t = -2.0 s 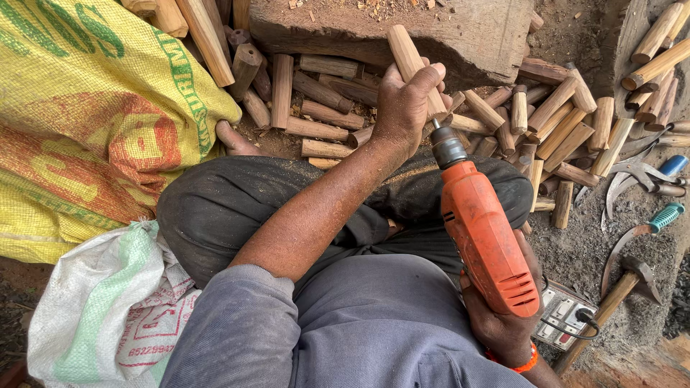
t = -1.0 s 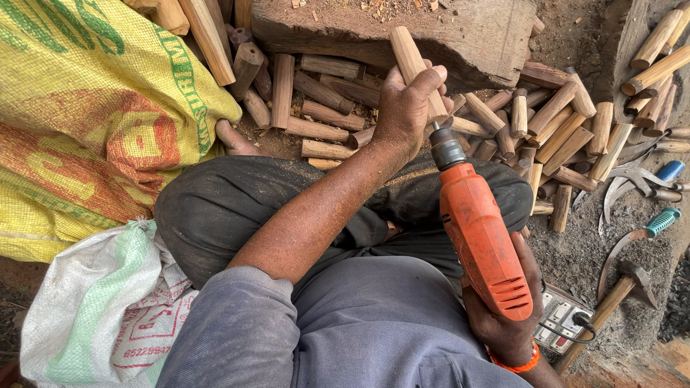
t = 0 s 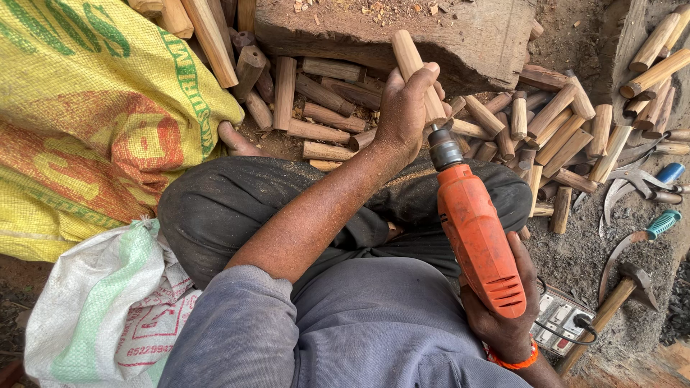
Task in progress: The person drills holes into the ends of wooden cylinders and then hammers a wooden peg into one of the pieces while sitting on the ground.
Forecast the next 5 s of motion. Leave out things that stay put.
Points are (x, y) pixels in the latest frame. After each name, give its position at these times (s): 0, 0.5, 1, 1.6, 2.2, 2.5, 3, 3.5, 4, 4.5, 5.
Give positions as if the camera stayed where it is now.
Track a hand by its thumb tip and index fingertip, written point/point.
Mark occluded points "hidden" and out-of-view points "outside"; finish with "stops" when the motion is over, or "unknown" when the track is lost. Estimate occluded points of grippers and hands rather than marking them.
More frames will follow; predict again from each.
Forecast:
left hand: (432, 69)/(429, 70) (441, 76)/(431, 74) (441, 80)/(430, 71) (437, 77)/(428, 69) (436, 79)/(427, 72) (437, 78)/(427, 71) (436, 79)/(427, 71) (436, 80)/(427, 72) (433, 74)/(429, 75) (432, 72)/(429, 67) (435, 77)/(428, 70)
right hand: (462, 278)/(507, 240) (463, 283)/(476, 266) (459, 283)/(513, 243) (454, 283)/(492, 250) (455, 278)/(486, 249) (459, 276)/(483, 249) (453, 279)/(499, 248) (452, 278)/(499, 247) (462, 278)/(474, 254) (463, 290)/(475, 270) (456, 279)/(499, 243)

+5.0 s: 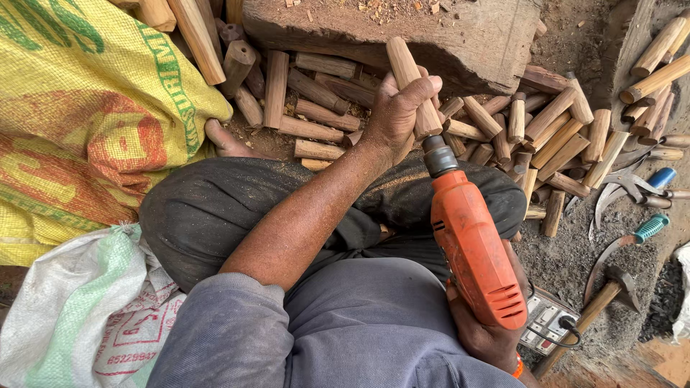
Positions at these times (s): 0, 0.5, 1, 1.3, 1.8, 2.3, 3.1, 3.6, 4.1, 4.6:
orange electric drill: (473, 242) (470, 239) (480, 233) (486, 233) (470, 238) (473, 248) (458, 239) (460, 243) (488, 257) (492, 247)
light brown wooden cylinder: (414, 87) (411, 83) (413, 85) (410, 88) (404, 90) (411, 96) (406, 90) (401, 104) (427, 111) (427, 91)
left hand: (434, 81)/(427, 74) (430, 75)/(424, 70) (433, 74)/(425, 73) (428, 71)/(426, 73) (419, 65)/(415, 73) (427, 77)/(422, 82) (421, 76)/(416, 76) (411, 87)/(408, 92) (444, 91)/(439, 101) (445, 72)/(441, 73)
right hand: (451, 288)/(495, 254) (446, 281)/(489, 246) (452, 284)/(463, 264) (460, 287)/(469, 265) (447, 287)/(470, 260) (451, 296)/(479, 258) (438, 281)/(476, 246) (447, 289)/(492, 242) (461, 311)/(472, 285) (461, 300)/(471, 282)

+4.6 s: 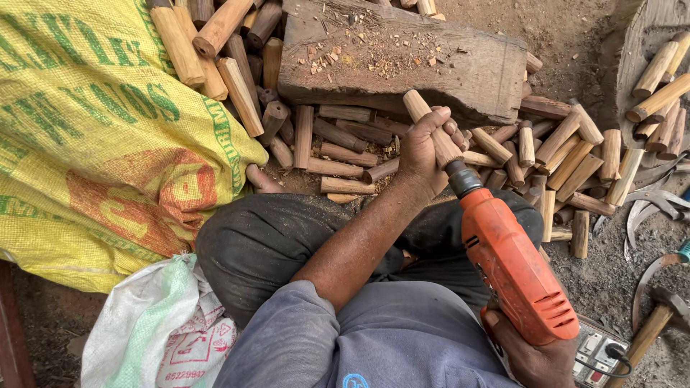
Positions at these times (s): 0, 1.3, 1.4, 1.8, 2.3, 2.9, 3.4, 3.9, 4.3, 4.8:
orange electric drill: (514, 262) (544, 279) (546, 271) (543, 246) (536, 244) (527, 249) (553, 269) (534, 246) (525, 236) (527, 231)
light brown wooden cylinder: (432, 128) (402, 115) (396, 107) (413, 89) (331, 41) (542, 310) outside (375, 199) (389, 136) (402, 169)
left hand: (445, 111)/(442, 112) (409, 96)/(410, 99) (418, 109)/(412, 98) (439, 111)/(429, 60) (361, 53)/(353, 37) (581, 296)/(617, 263) outside (381, 189)/(392, 179) (399, 157)/(386, 137) (364, 162)/(361, 158)
right hand: (491, 317)/(498, 298) (528, 337)/(531, 288) (538, 326)/(532, 279) (538, 290)/(526, 254) (537, 288)/(518, 260) (529, 295)/(512, 259) (548, 313)/(534, 263) (532, 293)/(521, 261) (526, 283)/(511, 253) (525, 279)/(513, 249)

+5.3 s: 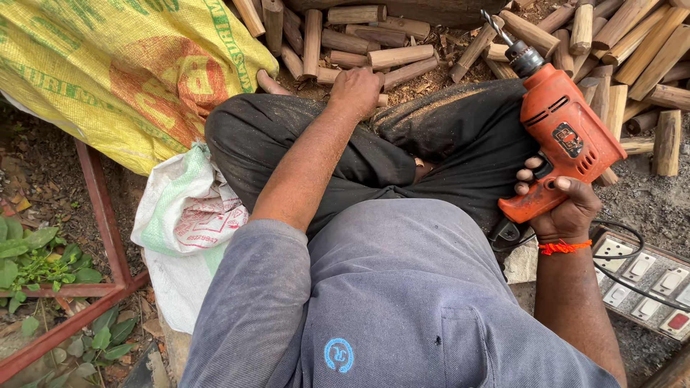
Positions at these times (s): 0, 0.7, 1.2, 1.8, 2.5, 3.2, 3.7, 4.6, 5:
orange electric drill: (566, 123) (572, 121) (573, 125) (580, 135) (574, 135) (579, 127) (578, 127) (449, 154) (433, 137)
golden tan wooden cylinder: (379, 100) (379, 100) (379, 100) (394, 98) (411, 95) (391, 23) (389, 44) outside outside
left hand: (367, 95)/(376, 83) (362, 94)/(366, 90) (371, 101)/(381, 92) (376, 104)/(382, 102) (399, 99)/(401, 77) (381, 28)/outside (392, 52)/(381, 29) outside outside
right hand: (560, 181)/(547, 151) (563, 180)/(550, 154) (565, 180)/(555, 143) (570, 190)/(560, 154) (567, 189)/(555, 154) (568, 182)/(558, 152) (570, 183)/(558, 150) (438, 223)/(455, 157) (424, 204)/(436, 149)

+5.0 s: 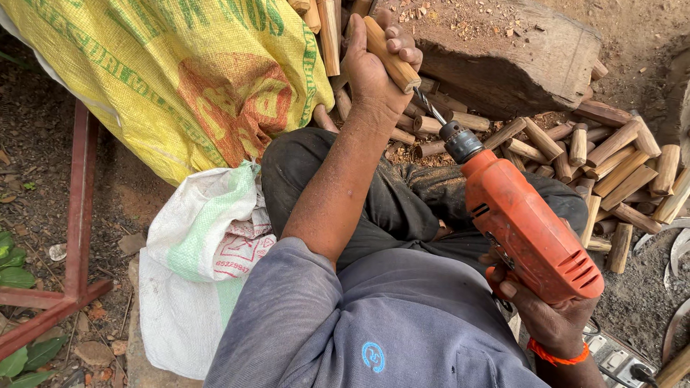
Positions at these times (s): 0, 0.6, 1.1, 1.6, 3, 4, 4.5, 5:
orange electric drill: (525, 224) (507, 227) (481, 231) (476, 233) (515, 256) stops
golden tan wooden cylinder: (390, 54) (392, 60) (387, 59) (388, 61) (457, 91) (467, 90) stops
left hand: (351, 21)/(384, 14) (353, 28)/(384, 26) (348, 28)/(376, 28) (355, 30)/(382, 32) (467, 60)/(461, 76) (478, 58)/(472, 76) stops
right hand: (508, 279)/(524, 234) (487, 277)/(532, 229) (473, 281)/(522, 236) (471, 280)/(519, 236) (500, 303)/(556, 263) (499, 285)/(552, 249) (500, 289)/(554, 251) (500, 292)/(553, 255)

